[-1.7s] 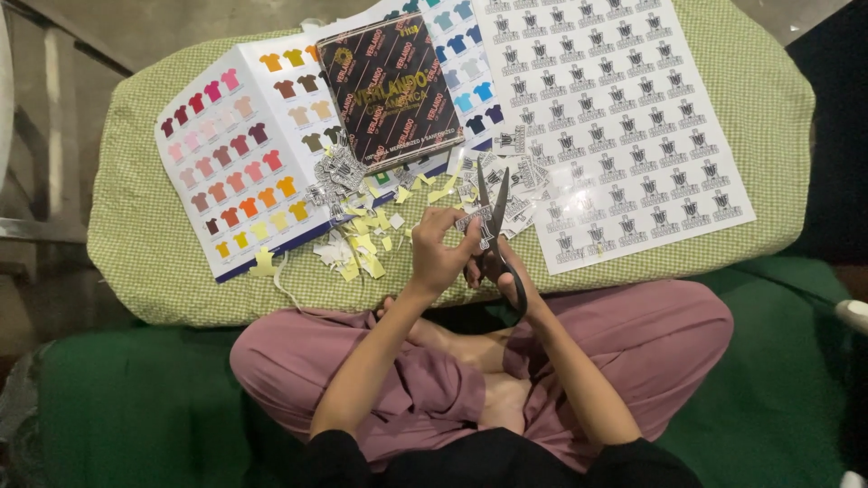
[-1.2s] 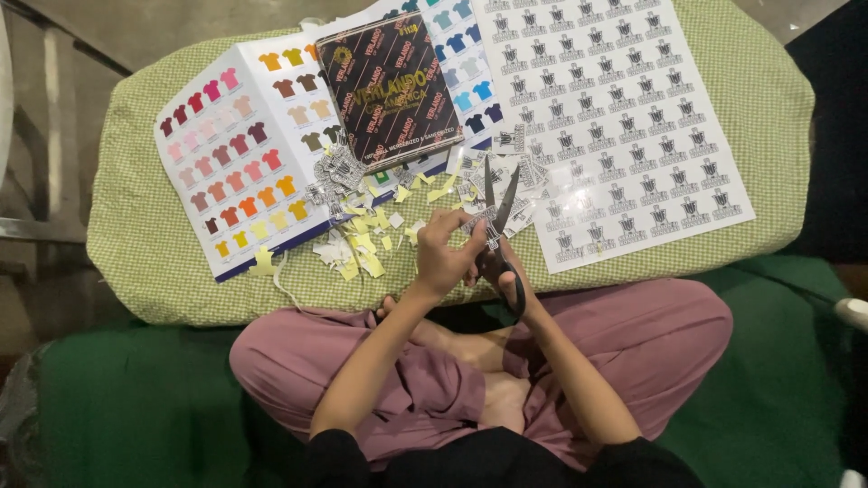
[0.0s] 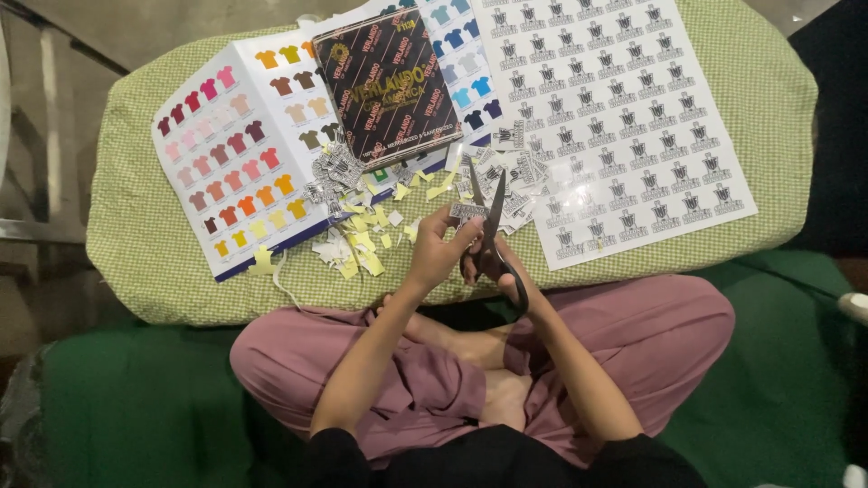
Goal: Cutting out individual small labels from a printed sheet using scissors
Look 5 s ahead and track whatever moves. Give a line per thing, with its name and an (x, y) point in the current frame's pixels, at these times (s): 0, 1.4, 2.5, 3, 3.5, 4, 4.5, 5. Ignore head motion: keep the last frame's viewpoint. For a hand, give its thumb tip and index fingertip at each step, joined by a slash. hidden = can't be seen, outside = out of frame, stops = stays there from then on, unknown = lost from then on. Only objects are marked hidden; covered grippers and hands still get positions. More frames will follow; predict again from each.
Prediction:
small printed label: (469, 214) (475, 229) (479, 236) (463, 219) (468, 222) stops

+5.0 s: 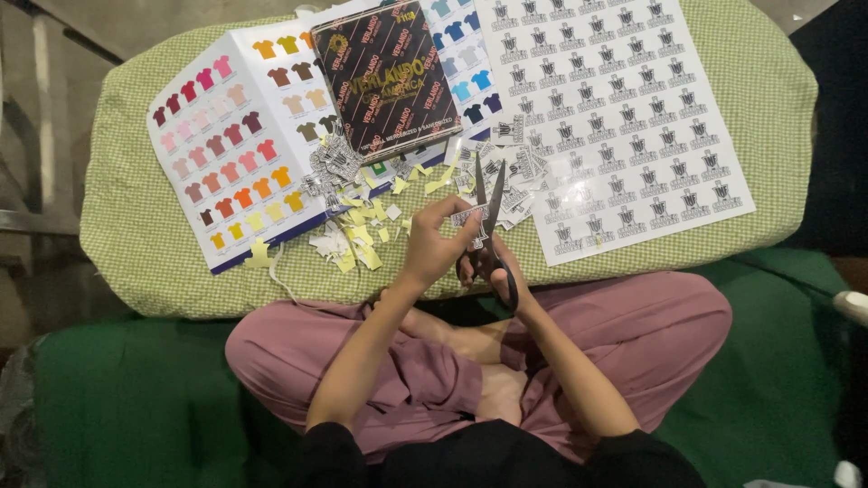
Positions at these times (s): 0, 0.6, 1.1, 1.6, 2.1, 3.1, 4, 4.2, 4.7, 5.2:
small printed label: (471, 221) (480, 224) (464, 206) (470, 195) (441, 217) (454, 216) (457, 220) (458, 223) stops
left hand: (479, 213)/(474, 224) (486, 214)/(482, 220) (476, 205)/(471, 207) (483, 213)/(474, 206) (455, 212)/(457, 220) (459, 211)/(457, 230) (464, 221)/(458, 227) (463, 221)/(469, 240) stops
right hand: (505, 278)/(463, 246) (498, 276)/(465, 224) (501, 278)/(467, 247) (496, 267)/(473, 240) (486, 288)/(458, 262) (474, 272)/(459, 254) (488, 286)/(460, 262) (506, 290)/(463, 246) (499, 299)/(469, 237) (503, 295)/(475, 236)

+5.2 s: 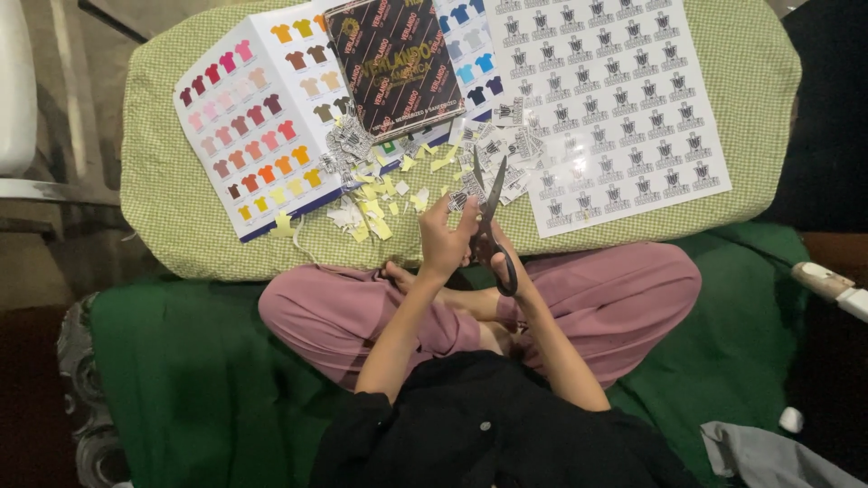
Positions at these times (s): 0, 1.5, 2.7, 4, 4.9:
left hand: (468, 198)/(473, 215) (473, 203)/(465, 217) (476, 209)/(468, 214) stops
right hand: (499, 260)/(475, 206) (512, 266)/(475, 244) (515, 267)/(475, 247) (521, 273)/(473, 251) (523, 275)/(479, 250)

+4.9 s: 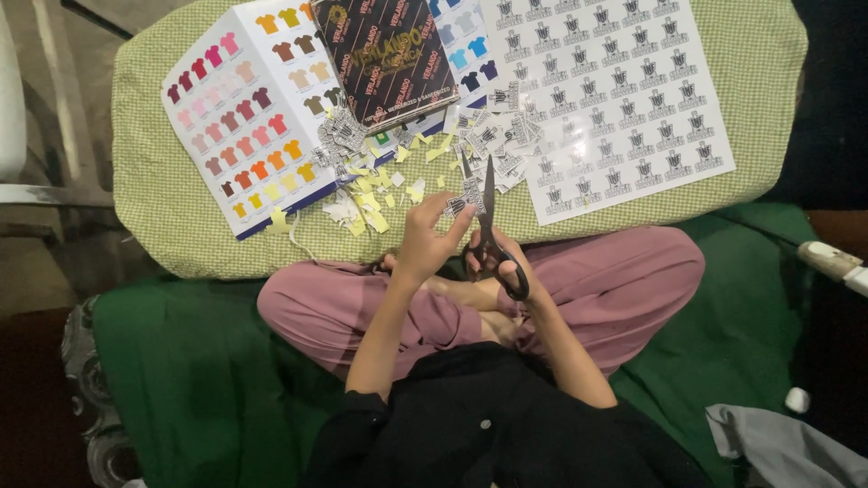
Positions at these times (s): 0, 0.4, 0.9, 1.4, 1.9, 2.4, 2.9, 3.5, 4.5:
right hand: (517, 270)/(473, 245) (515, 270)/(473, 246) (511, 274)/(469, 249) (514, 271)/(470, 247) (508, 267)/(460, 226) (510, 262)/(459, 241) (512, 266)/(456, 236) (510, 273)/(464, 228) (519, 278)/(474, 259)

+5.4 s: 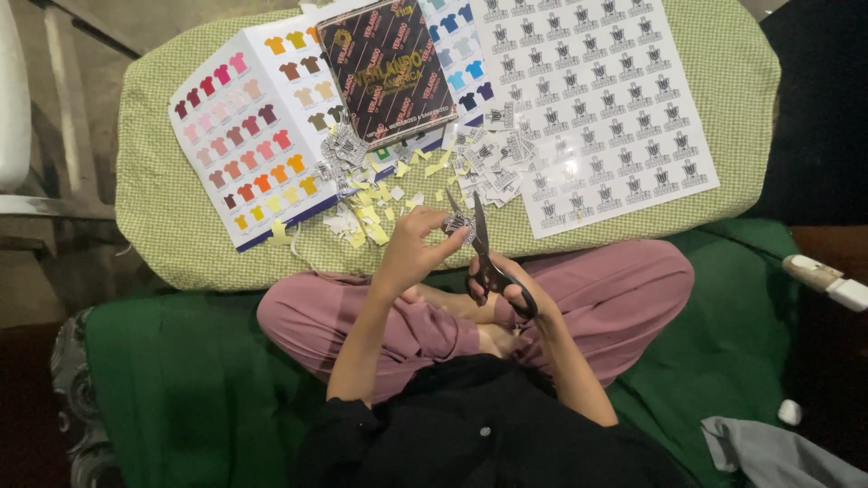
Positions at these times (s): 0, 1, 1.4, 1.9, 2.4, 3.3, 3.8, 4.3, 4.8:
left hand: (465, 231)/(451, 237) (477, 229)/(475, 242) (480, 229)/(471, 243) (480, 230)/(474, 249) (483, 230)/(474, 249) (472, 226)/(467, 250) (476, 227)/(466, 261) (470, 228)/(466, 243) (468, 225)/(459, 237)
right hand: (519, 296)/(469, 274) (517, 289)/(466, 265) (506, 297)/(461, 249) (508, 289)/(466, 237) (508, 294)/(465, 244) (507, 296)/(464, 269) (515, 296)/(464, 272) stops

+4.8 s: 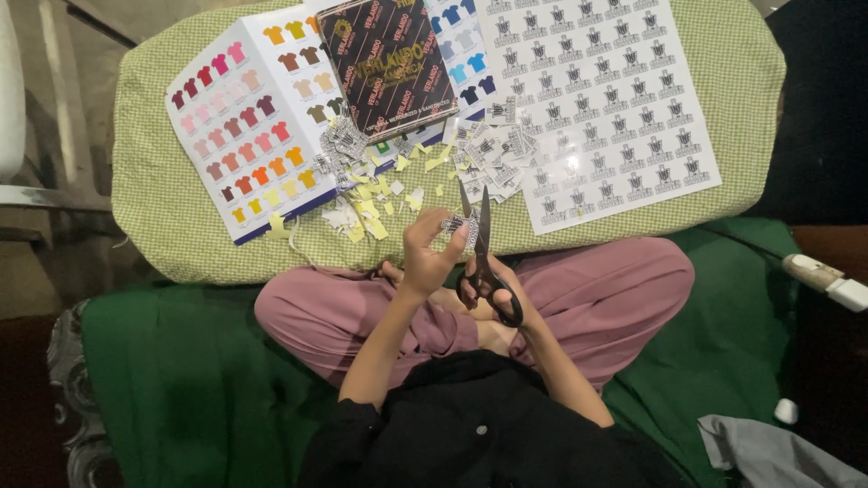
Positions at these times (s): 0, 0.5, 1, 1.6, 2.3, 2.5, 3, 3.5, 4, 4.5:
left hand: (468, 222)/(459, 234) (475, 227)/(467, 242) (479, 232)/(473, 243) (477, 230)/(471, 245) stops
right hand: (510, 300)/(466, 273) (517, 317)/(459, 261) (513, 293)/(457, 252) (507, 293)/(456, 245) (512, 294)/(458, 256) (509, 296)/(457, 257) (509, 293)/(458, 262) (511, 294)/(460, 268) (507, 292)/(460, 246) (506, 293)/(458, 259)

